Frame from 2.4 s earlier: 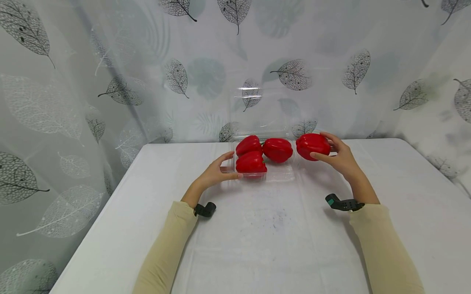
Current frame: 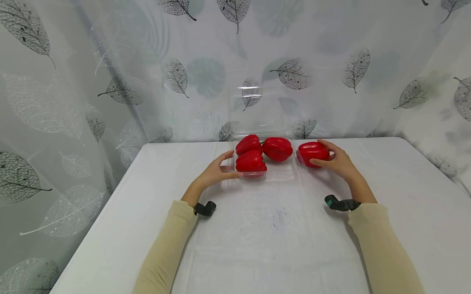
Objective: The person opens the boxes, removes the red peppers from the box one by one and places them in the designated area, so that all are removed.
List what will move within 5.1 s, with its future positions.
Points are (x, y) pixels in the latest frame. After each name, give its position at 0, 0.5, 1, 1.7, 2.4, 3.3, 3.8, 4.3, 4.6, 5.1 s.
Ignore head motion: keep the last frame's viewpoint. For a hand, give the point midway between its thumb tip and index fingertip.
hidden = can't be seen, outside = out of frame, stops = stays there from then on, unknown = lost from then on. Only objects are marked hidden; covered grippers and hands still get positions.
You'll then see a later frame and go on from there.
right hand: (317, 149) (317, 148) (319, 146) (323, 142) (319, 140) (311, 141) (303, 145) (298, 147) (296, 149) (292, 151)

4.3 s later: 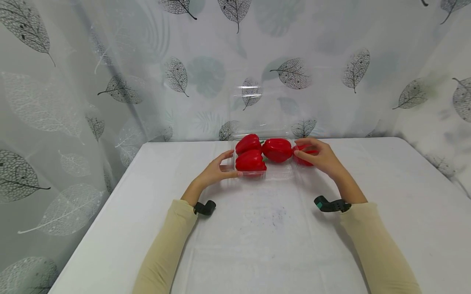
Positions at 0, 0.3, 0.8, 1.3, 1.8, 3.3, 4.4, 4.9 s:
right hand: (298, 147) (296, 148) (292, 151) (288, 153) (281, 156) (262, 159) (256, 159) (257, 158)

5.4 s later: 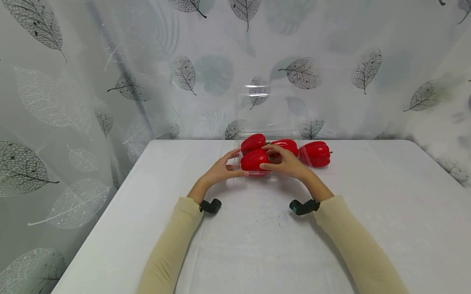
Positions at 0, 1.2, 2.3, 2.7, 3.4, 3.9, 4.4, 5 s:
long red bell pepper: (255, 162) (258, 159) (260, 157) (261, 157) (260, 156) (261, 155) (262, 155) (267, 155)
right hand: (264, 158) (267, 155) (270, 151) (271, 151) (271, 150) (272, 149) (274, 149) (280, 149)

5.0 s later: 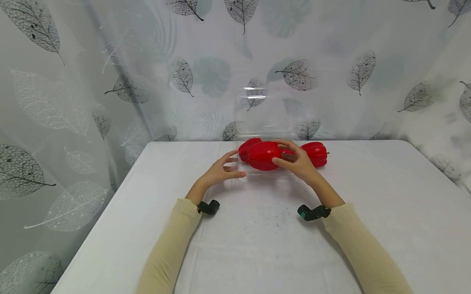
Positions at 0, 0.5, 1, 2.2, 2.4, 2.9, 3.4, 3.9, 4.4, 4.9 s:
long red bell pepper: (264, 156) (269, 156) (275, 156) (293, 153) (296, 152) (301, 152) (306, 150) (314, 146) (322, 146) (327, 146)
right hand: (277, 150) (282, 150) (287, 150) (306, 148) (309, 147) (314, 146) (319, 145) (328, 142) (336, 142) (342, 142)

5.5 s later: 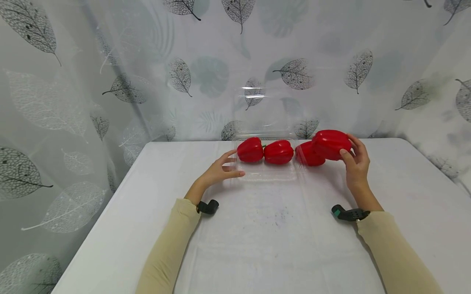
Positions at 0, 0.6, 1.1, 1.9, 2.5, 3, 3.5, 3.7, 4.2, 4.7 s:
long red bell pepper: (332, 145) (337, 145) (343, 144) (347, 146) (348, 147) (347, 150) (348, 151) (348, 152) (346, 155) (343, 157)
right hand: (348, 141) (352, 141) (358, 141) (362, 141) (363, 142) (363, 143) (364, 145) (364, 145) (360, 147) (356, 149)

